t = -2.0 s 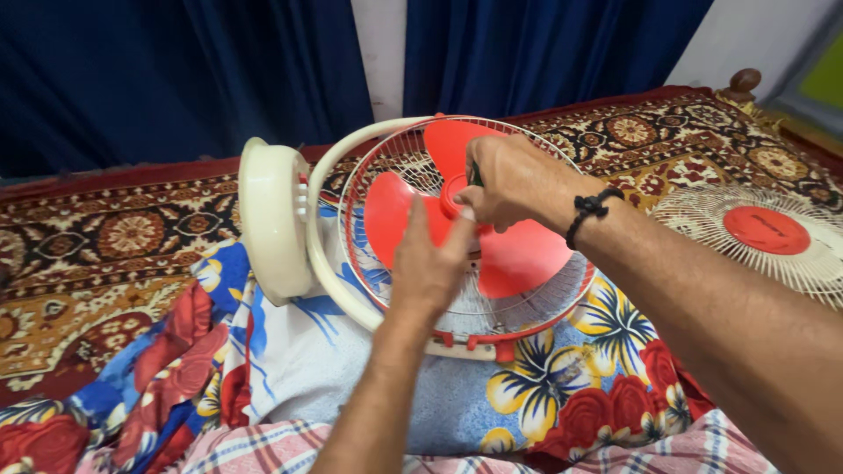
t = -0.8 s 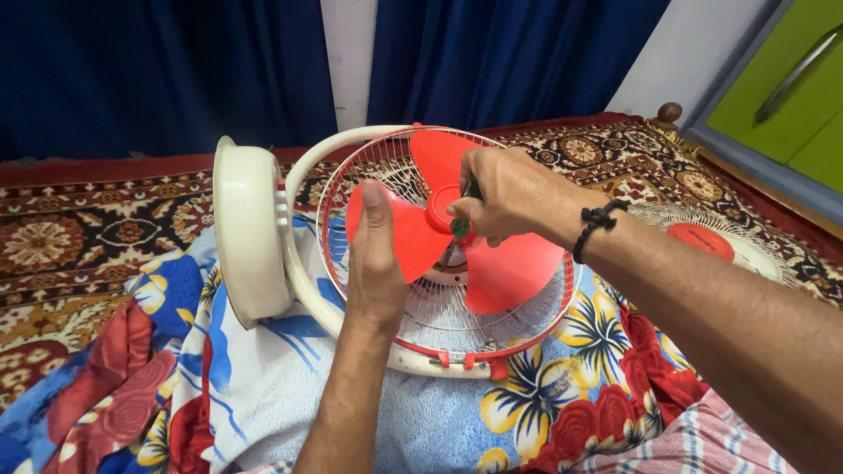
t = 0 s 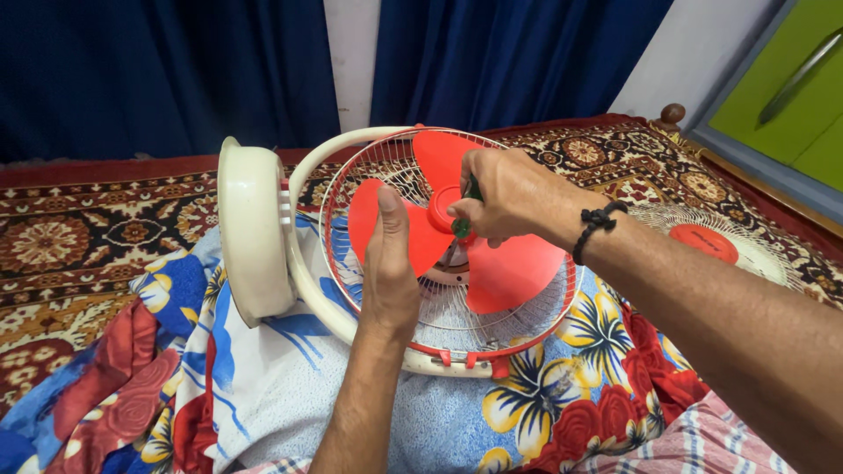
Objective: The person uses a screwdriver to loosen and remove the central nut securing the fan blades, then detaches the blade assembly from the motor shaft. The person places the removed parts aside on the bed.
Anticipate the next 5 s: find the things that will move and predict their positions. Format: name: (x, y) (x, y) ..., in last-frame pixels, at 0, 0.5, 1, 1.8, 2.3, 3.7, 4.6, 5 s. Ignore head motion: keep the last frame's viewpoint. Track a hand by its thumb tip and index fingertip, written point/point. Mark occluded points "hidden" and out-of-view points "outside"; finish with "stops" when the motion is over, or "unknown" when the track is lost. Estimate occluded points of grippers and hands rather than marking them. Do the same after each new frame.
left hand: (382, 192)/(427, 212) (499, 242)/(404, 168) (512, 283)/(400, 180) (511, 296)/(407, 199) (511, 297)/(409, 199) (511, 289)/(404, 193) (519, 290)/(409, 194) (515, 285)/(407, 194)
right hand: (453, 209)/(473, 203) (453, 212)/(472, 195) (453, 210)/(473, 205) (461, 208)/(470, 194) (457, 208)/(471, 192) (473, 242)/(485, 223) (460, 250)/(480, 224) (477, 244)/(487, 224)

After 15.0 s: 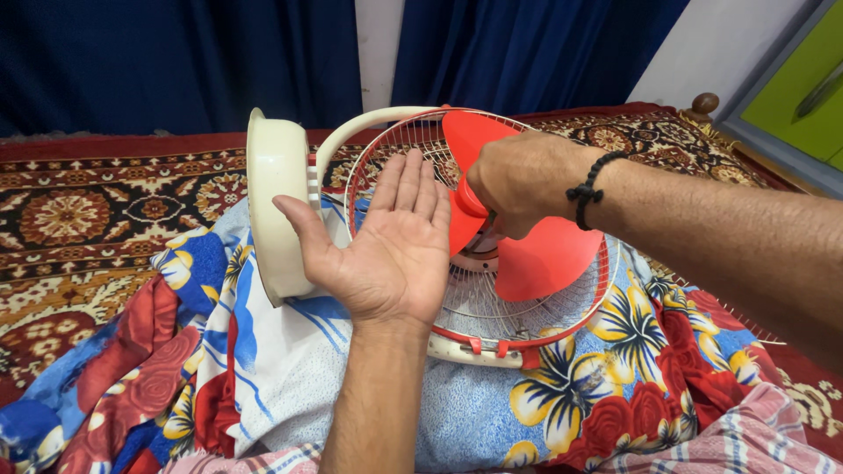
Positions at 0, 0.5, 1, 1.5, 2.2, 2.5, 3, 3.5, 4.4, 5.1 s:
right hand: (503, 234)/(511, 206) (497, 237)/(508, 206) (501, 235)/(512, 206) (501, 233)/(508, 207) (497, 237)/(510, 206) (499, 235)/(512, 206) (504, 230)/(504, 205) (506, 229)/(503, 204) (500, 236)/(511, 203) (491, 222)/(483, 199)

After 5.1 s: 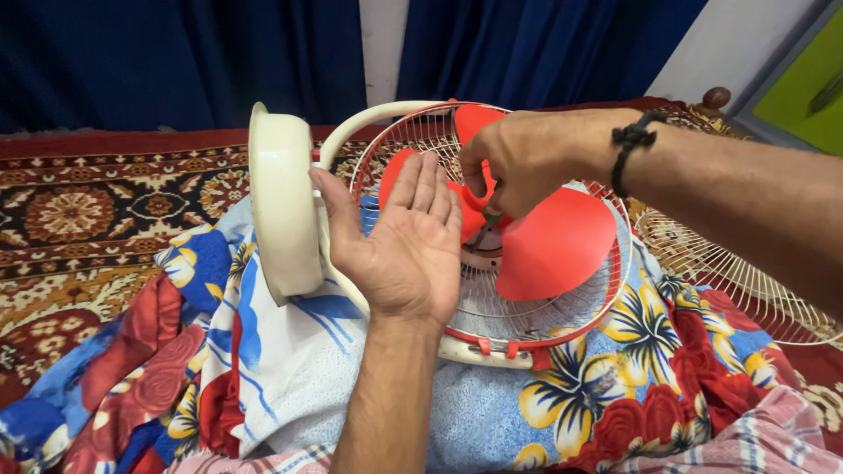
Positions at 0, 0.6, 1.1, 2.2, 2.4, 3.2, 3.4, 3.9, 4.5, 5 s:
cream table fan with red blades: (449, 222) (449, 222) (449, 222) (449, 222) (449, 222) (438, 209) (434, 206) (436, 145) (443, 98) (451, 213)
green-handled screwdriver: (491, 215) (476, 208) (495, 193) (595, 173) (600, 176) (627, 226) (637, 238) (665, 167) (643, 160) (640, 263)
left hand: (313, 183)/(421, 155) (326, 180)/(425, 158) (399, 131)/(435, 157) (444, 155)/(371, 119) (417, 162)/(347, 122) (356, 138)/(348, 134) (355, 152)/(341, 131) (338, 95)/(305, 67) (317, 81)/(292, 73) (321, 257)/(322, 245)
right hand: (498, 219)/(490, 196) (467, 191)/(483, 175) (488, 179)/(503, 156) (579, 176)/(594, 186) (580, 179)/(593, 208) (594, 210)/(599, 224) (585, 206)/(600, 219) (615, 132)/(614, 144) (614, 116)/(615, 110) (607, 232)/(597, 199)

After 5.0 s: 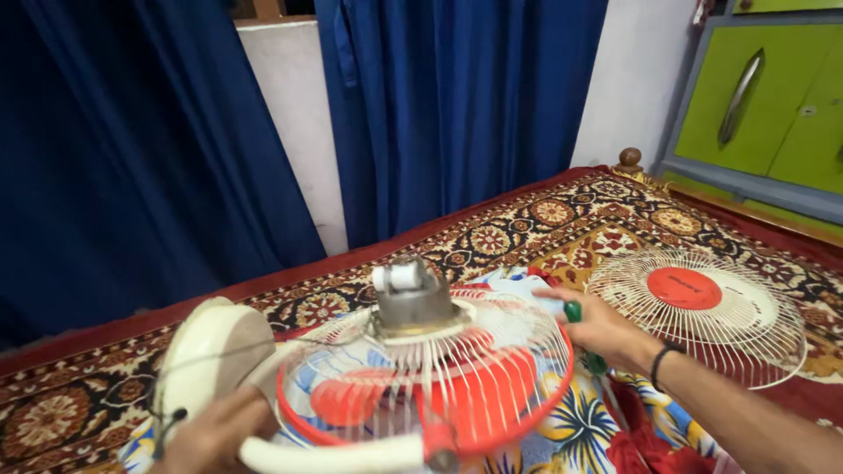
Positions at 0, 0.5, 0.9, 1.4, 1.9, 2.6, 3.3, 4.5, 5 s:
green-handled screwdriver: (591, 357) (596, 380) (578, 342) (500, 365) (509, 362) (517, 368) (509, 386) (733, 388) (800, 447)
left hand: (270, 438)/(267, 427) (283, 473)/(287, 452) (323, 437)/(306, 399) (468, 342)/(392, 289) (492, 315)/(415, 266) (433, 356)/(385, 306) (464, 308)/(395, 251) (720, 292)/(642, 242) (765, 394)/(731, 298)
right hand: (551, 333)/(534, 301) (557, 337)/(541, 318) (527, 292)/(529, 288) (471, 318)/(476, 286) (479, 315)/(478, 282) (482, 324)/(478, 291) (451, 323)/(451, 256) (689, 313)/(708, 269) (782, 393)/(802, 354)

